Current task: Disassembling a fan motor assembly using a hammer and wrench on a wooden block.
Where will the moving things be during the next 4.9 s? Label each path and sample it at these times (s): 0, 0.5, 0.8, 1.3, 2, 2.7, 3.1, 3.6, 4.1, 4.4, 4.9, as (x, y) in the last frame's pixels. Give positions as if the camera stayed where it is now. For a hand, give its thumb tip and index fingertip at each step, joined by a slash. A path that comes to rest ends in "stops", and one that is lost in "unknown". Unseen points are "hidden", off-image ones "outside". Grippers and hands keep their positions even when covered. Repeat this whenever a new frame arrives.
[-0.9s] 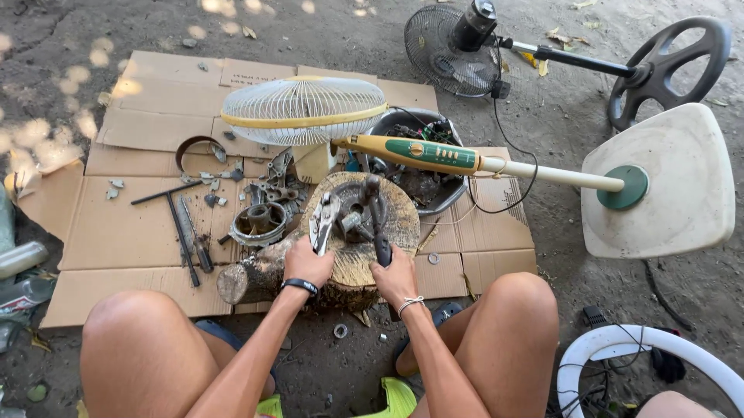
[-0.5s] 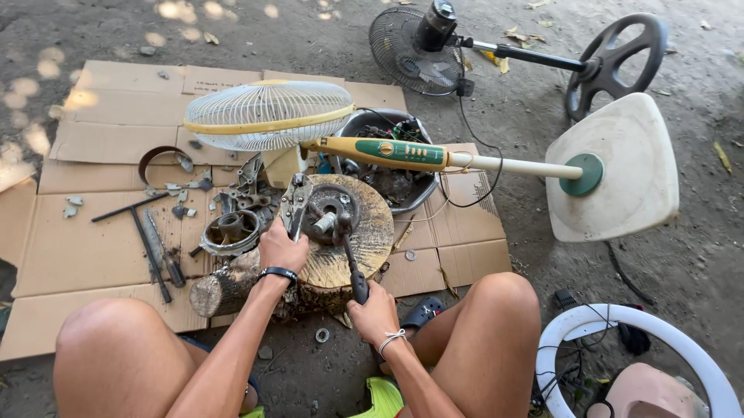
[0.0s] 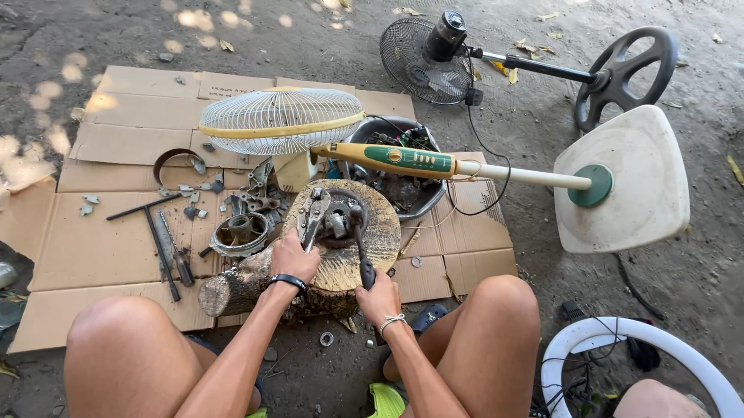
ball-peen hammer with black handle: (363, 255) (359, 260) (366, 262) (384, 207) (395, 212) (380, 255) (410, 154) (389, 257) (373, 279) (385, 280) (380, 279)
silver locking pliers: (313, 221) (314, 221) (317, 222) (318, 219) (319, 221) (318, 225) (311, 218) (312, 221) (306, 230) (305, 241) (286, 260)
left hand: (313, 251)/(307, 247) (314, 250)/(306, 248) (314, 252)/(306, 248) (315, 250)/(304, 245) (312, 252)/(308, 249) (313, 258)/(303, 252) (306, 253)/(299, 251) (305, 252)/(295, 250) (301, 263)/(294, 260) (296, 270)/(291, 270) (294, 288)/(297, 298)
right hand: (359, 292)/(365, 281) (354, 297)/(361, 284) (357, 296)/(362, 286) (370, 235)/(370, 237) (379, 248)/(378, 252) (370, 289)/(374, 293) (384, 192)/(383, 196) (386, 288)/(385, 297) (364, 308)/(365, 312) (369, 294)/(370, 298) (348, 292)/(363, 301)

